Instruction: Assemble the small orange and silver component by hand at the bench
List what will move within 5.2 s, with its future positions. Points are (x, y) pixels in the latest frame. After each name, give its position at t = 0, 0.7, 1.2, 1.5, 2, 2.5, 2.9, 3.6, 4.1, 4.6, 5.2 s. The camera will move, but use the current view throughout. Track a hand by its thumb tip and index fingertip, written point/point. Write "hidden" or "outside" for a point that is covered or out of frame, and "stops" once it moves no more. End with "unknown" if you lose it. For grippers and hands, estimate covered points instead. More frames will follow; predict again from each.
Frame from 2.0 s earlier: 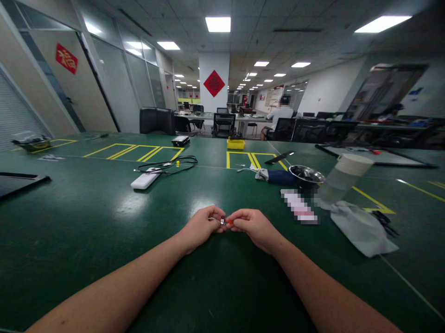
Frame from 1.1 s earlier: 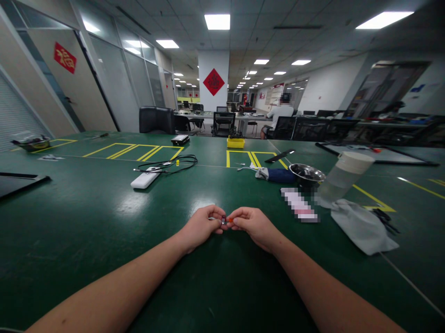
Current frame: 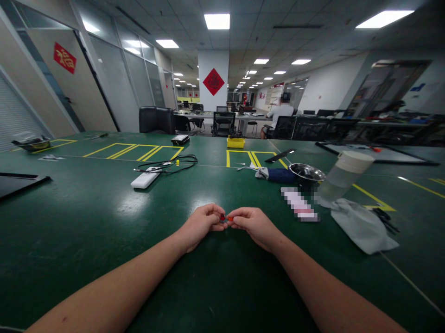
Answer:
right hand: (232, 220)/(228, 217) (232, 222)/(229, 217) (233, 217)/(228, 217) (233, 221)/(228, 218) (233, 221)/(228, 218) (233, 219)/(230, 218) (236, 211)/(230, 217) (233, 222)/(228, 218) (234, 213)/(229, 217) stops

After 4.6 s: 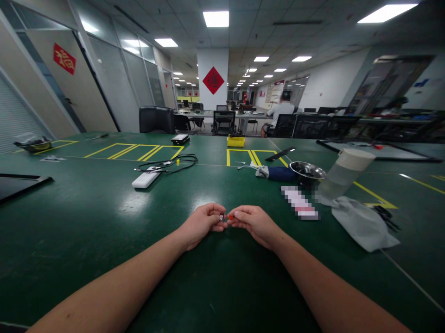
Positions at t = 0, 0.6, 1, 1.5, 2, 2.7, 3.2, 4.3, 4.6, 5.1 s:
left hand: (224, 219)/(226, 212) (225, 220)/(227, 214) (224, 223)/(227, 214) (224, 221)/(226, 214) (222, 222)/(226, 214) (224, 225)/(227, 215) (224, 221)/(226, 216) (226, 226)/(228, 217) (223, 225)/(226, 220) (222, 226)/(225, 221)
right hand: (234, 213)/(229, 216) (234, 214)/(229, 217) (233, 217)/(229, 216) (233, 220)/(230, 217) (233, 219)/(230, 217) (232, 220)/(230, 217) (232, 222)/(230, 219) (232, 223)/(229, 217) stops

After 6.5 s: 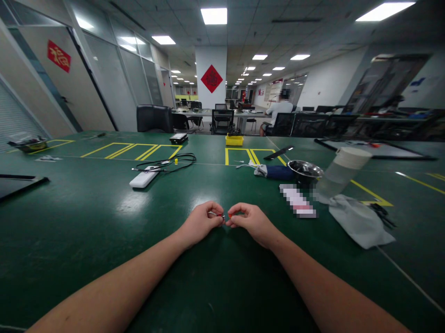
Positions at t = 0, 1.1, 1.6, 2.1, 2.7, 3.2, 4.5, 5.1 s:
left hand: (222, 221)/(224, 214) (226, 219)/(228, 206) (225, 213)/(229, 212) (230, 222)/(231, 219) (219, 210)/(221, 210) (225, 229)/(225, 222) unknown
right hand: (231, 220)/(229, 215) (227, 229)/(223, 213) (231, 224)/(222, 214) (225, 228)/(222, 215) (231, 214)/(229, 199) (231, 214)/(228, 202) (230, 214)/(226, 219) (233, 213)/(228, 218)

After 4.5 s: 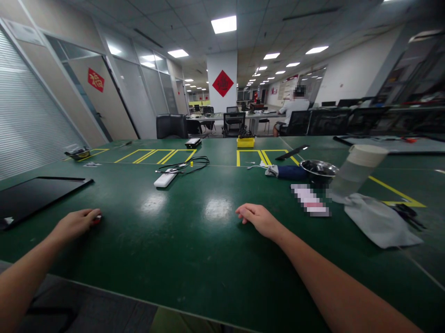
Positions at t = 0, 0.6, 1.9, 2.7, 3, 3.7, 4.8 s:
right hand: (241, 210)/(237, 215) (243, 209)/(239, 214) (244, 218)/(241, 218) (241, 218)/(240, 212) stops

